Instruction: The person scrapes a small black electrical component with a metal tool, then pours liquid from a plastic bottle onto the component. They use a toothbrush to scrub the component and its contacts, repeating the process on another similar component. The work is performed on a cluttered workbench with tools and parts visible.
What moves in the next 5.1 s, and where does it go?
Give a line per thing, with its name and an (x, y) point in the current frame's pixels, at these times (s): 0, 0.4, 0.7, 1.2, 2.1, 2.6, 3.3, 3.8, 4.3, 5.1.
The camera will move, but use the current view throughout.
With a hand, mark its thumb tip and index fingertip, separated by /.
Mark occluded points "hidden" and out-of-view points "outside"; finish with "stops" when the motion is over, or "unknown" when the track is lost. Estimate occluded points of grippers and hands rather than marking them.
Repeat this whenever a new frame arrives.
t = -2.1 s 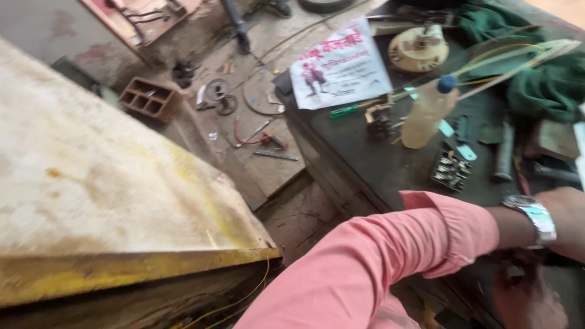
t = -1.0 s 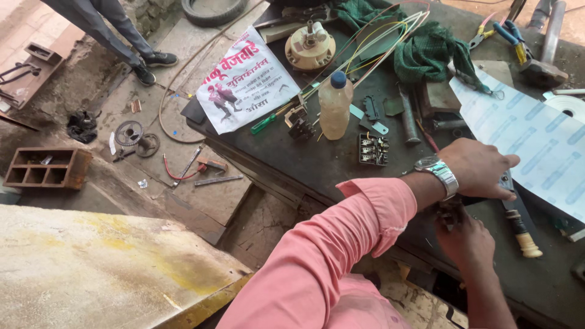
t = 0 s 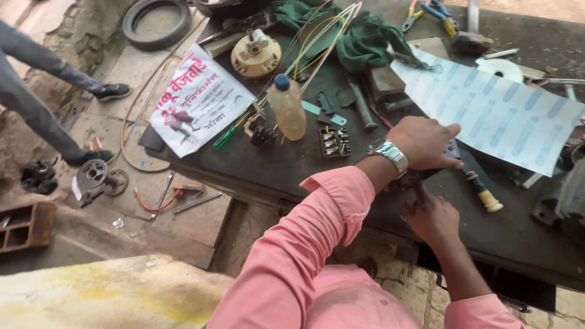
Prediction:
black electrical contactor with metal base plate: (420, 173) (420, 171) (420, 172) (418, 171) (409, 170) (420, 161) (420, 160) (419, 159) (419, 158) (427, 171)
flat dark metal scraping tool: (411, 196) (408, 193) (409, 193) (408, 192) (405, 191) (414, 183) (414, 186) (413, 184) (413, 182) (418, 194)
left hand: (460, 166)/(448, 135) (458, 164)/(447, 134) (457, 162)/(445, 134) (457, 161)/(446, 132) (454, 163)/(437, 136) (462, 155)/(456, 117) (458, 150)/(450, 125) unknown
right hand: (406, 201)/(414, 173) (408, 195)/(413, 182) (406, 195)/(413, 177) (406, 195)/(414, 174) (404, 199)/(410, 174) (404, 190)/(413, 172) (403, 190)/(413, 163) (403, 180)/(411, 149) (406, 189)/(414, 167) (411, 198)/(417, 177)

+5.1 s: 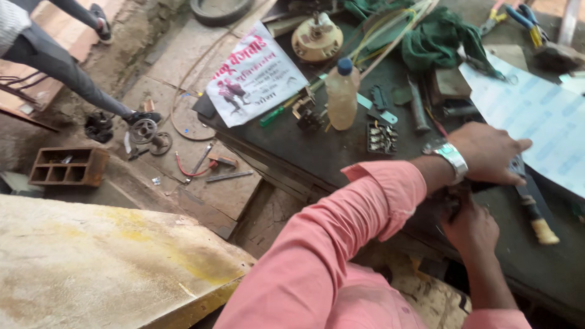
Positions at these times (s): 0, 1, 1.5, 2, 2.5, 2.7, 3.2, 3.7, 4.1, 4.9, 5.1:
black electrical contactor with metal base plate: (470, 186) (465, 173) (463, 176) (471, 175) (466, 179) (467, 176) (467, 174) (468, 177) (468, 175) stops
flat dark metal scraping tool: (453, 209) (453, 205) (489, 218) (462, 204) (462, 205) (459, 204) (507, 213) (469, 205) (475, 197) (461, 196) (453, 191)
left hand: (521, 184)/(521, 149) (521, 175)/(512, 138) (518, 176)/(514, 141) (523, 176)/(519, 142) (522, 179)/(514, 145) (524, 177)/(511, 143) (521, 176)/(514, 140) stops
right hand: (445, 212)/(456, 192) (445, 210)/(467, 186) (484, 212)/(492, 209) (458, 201)/(472, 184) (461, 196)/(469, 182) (453, 196)/(465, 182) (499, 214)/(507, 212) (466, 199)/(473, 190) (467, 192)/(463, 183) (460, 189)/(461, 181) (450, 189)/(455, 187)

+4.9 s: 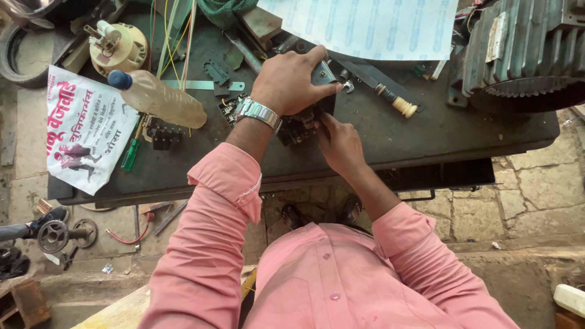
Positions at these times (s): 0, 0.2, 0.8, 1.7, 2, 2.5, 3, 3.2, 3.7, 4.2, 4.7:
black electrical contactor with metal base plate: (305, 112) (304, 114) (310, 110) (317, 108) (317, 108) (316, 108) (313, 112) (310, 110) (305, 109) (311, 113) (312, 113)
flat dark metal scraping tool: (323, 128) (319, 125) (321, 128) (325, 130) (325, 129) (326, 130) (327, 131) (324, 131) (322, 138) (311, 145) (313, 143)
right hand: (317, 123)/(315, 114) (314, 127)/(320, 120) (316, 125)/(322, 120) (318, 127)/(322, 115) (319, 126)/(322, 115) (318, 127)/(323, 119) (319, 126)/(321, 113) (318, 130)/(320, 117) (318, 133)/(316, 121) (304, 141)/(303, 129) (305, 137)/(300, 123)

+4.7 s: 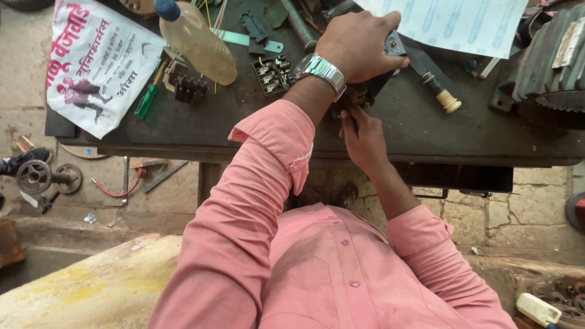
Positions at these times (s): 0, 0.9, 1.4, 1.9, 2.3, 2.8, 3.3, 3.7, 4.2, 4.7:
flat dark metal scraping tool: (352, 119) (341, 118) (341, 121) (342, 122) (340, 116) (342, 116) (343, 117) (344, 113) (342, 115) (350, 119)
left hand: (404, 60)/(389, 23) (405, 61)/(385, 30) (401, 65)/(381, 35) (404, 65)/(382, 36) (406, 66)/(384, 36) (405, 65)/(384, 34) (405, 65)/(385, 34) (402, 66)/(385, 31) (400, 64)/(382, 32) (396, 61)/(379, 29)
right hand: (346, 111)/(343, 95) (339, 127)/(346, 91) (339, 127)/(342, 92) (336, 131)/(345, 91) (339, 122)/(344, 93) (344, 122)/(345, 93) (344, 120)/(345, 91) (343, 120)/(344, 94) (341, 119)/(345, 88) (342, 113)/(342, 98)

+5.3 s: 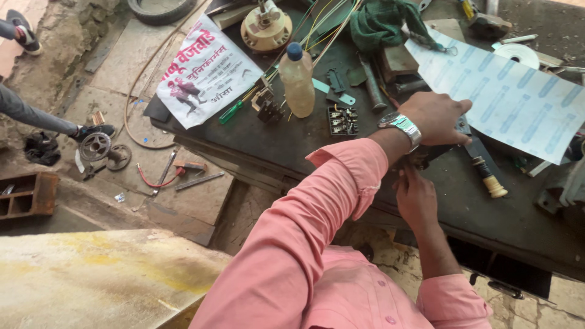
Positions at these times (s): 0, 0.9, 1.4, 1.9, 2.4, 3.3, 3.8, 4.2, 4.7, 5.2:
black electrical contactor with metal base plate: (425, 150) (425, 148) (424, 147) (425, 146) (416, 142) (428, 143) stops
flat dark metal scraping tool: (403, 176) (400, 175) (398, 172) (396, 169) (404, 186) (416, 173) (411, 171) stops
left hand: (466, 142)/(457, 112) (466, 141)/(458, 112) (463, 141)/(457, 110) (462, 139)/(457, 109) (456, 137)/(443, 108) (464, 134)/(455, 102) (466, 132)/(461, 99) stops
right hand: (400, 172)/(400, 158) (397, 171)/(399, 155) (395, 172)/(401, 149) (395, 169)/(402, 149) (399, 185)/(404, 167) (410, 167)/(409, 160) (402, 177)/(408, 150) (402, 173)/(409, 145) stops

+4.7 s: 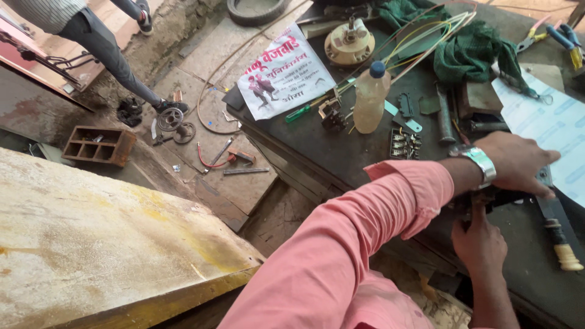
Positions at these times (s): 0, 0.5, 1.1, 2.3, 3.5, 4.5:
left hand: (551, 196)/(550, 161) (550, 195)/(551, 158) (546, 194)/(549, 160) (549, 198)/(548, 164) (546, 202)/(538, 168) (546, 203)/(534, 168)
right hand: (458, 216)/(477, 190) (456, 215)/(475, 193) (458, 216)/(475, 190) (457, 218)/(474, 197) (455, 221)/(471, 200) (454, 221)/(469, 202)

